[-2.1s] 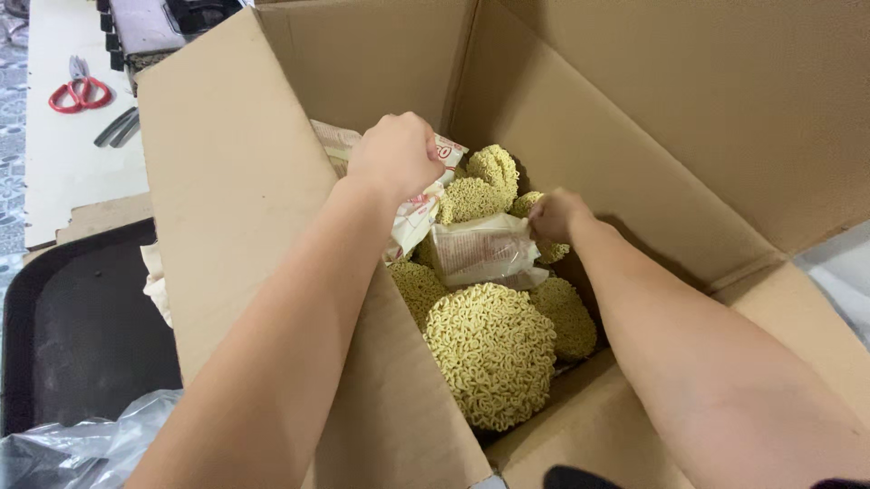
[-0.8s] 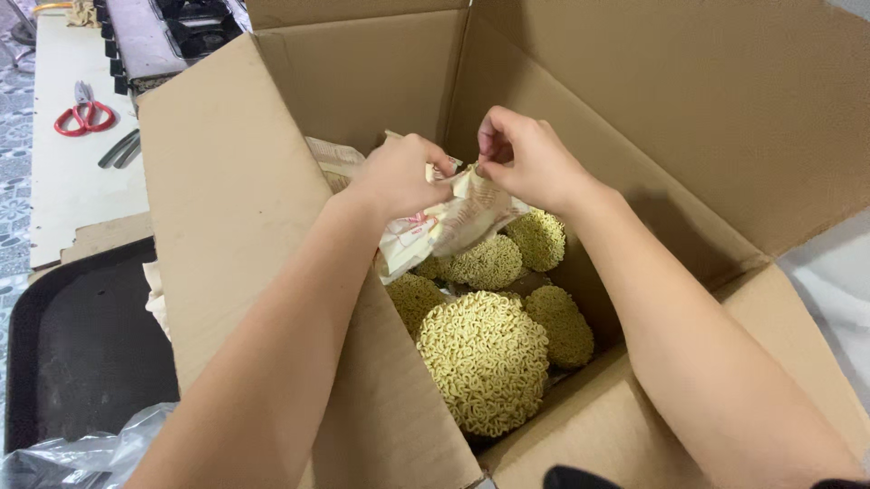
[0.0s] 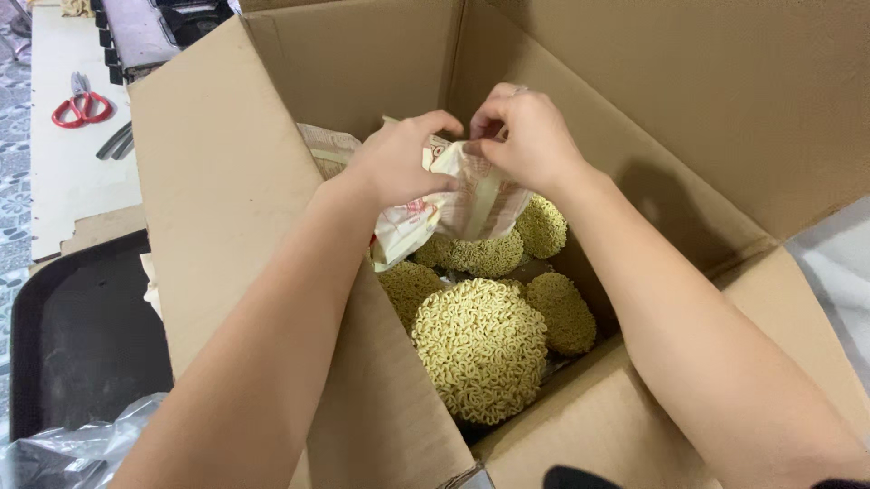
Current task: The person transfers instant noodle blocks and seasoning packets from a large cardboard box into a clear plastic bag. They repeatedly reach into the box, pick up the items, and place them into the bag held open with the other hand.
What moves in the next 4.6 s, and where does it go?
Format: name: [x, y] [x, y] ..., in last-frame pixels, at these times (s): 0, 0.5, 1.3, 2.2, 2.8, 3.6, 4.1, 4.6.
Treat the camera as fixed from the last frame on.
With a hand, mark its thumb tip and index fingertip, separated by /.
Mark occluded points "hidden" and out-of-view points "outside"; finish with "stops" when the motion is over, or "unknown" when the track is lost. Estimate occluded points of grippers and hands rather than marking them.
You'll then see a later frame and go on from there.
cream instant noodle packet: [480, 192] [488, 184] [487, 201] [479, 199] [460, 197] [474, 208] [466, 185] [484, 205]
crumpled empty noodle wrappers: [404, 225] [411, 220] [410, 209] [401, 219] [390, 199] [422, 229] [419, 225] [413, 234]
left hand: [449, 173]/[451, 139] [449, 128]/[444, 145] [447, 130]/[443, 128] [440, 141]/[437, 143] [444, 115]/[441, 106] [440, 140]/[436, 148] [434, 135]/[431, 139] [441, 166]/[441, 160]
right hand: [474, 142]/[478, 133] [477, 117]/[479, 111] [460, 124]/[460, 130] [459, 138]/[460, 135] [453, 93]/[441, 108] [454, 144]/[454, 139] [452, 134]/[449, 138] [454, 156]/[453, 154]

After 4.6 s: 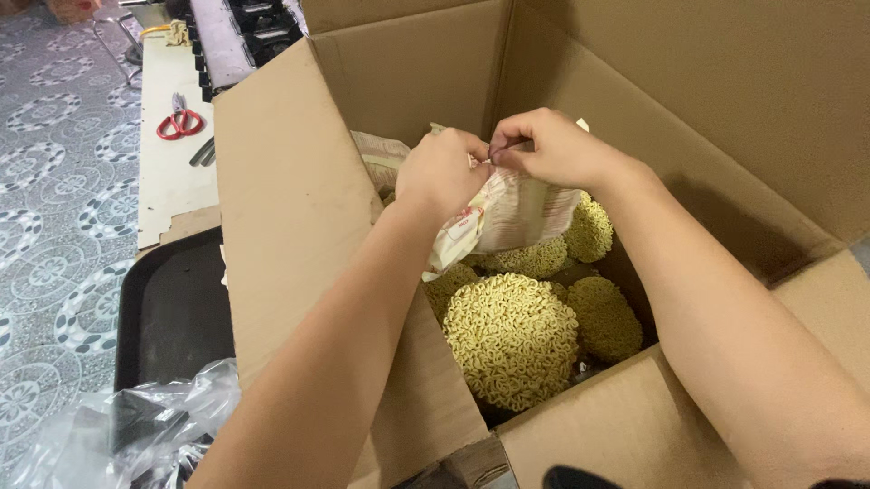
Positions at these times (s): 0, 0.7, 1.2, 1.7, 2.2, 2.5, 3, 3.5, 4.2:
cream instant noodle packet: [527, 206] [536, 179] [538, 176] [535, 191] [523, 201] [535, 176] [558, 105] [556, 113] [508, 151]
crumpled empty noodle wrappers: [457, 234] [473, 208] [469, 214] [468, 213] [459, 223] [467, 204] [463, 207] [462, 205] [459, 220]
left hand: [486, 168]/[486, 162] [495, 136]/[489, 136] [493, 140]/[486, 139] [480, 141]/[476, 144] [484, 138]/[484, 138] [490, 132]/[469, 123] [472, 110]/[457, 99] [473, 114]/[470, 111] [480, 145]/[467, 139]
right hand: [498, 158]/[498, 156] [517, 122]/[515, 124] [506, 127]/[504, 124] [495, 129]/[496, 131] [495, 128]/[494, 136] [528, 95]/[525, 95] [653, 21]/[618, 24] [641, 30]/[603, 33] [519, 91]/[524, 93]

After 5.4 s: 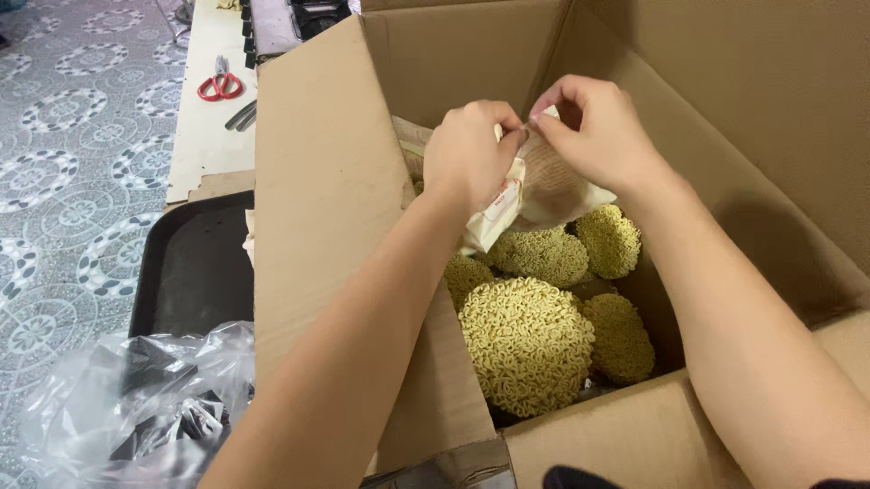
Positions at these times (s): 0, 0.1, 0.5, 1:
right hand: [538, 122]/[540, 121] [537, 127]/[540, 126] [535, 120]/[534, 128] [559, 115]/[565, 123]

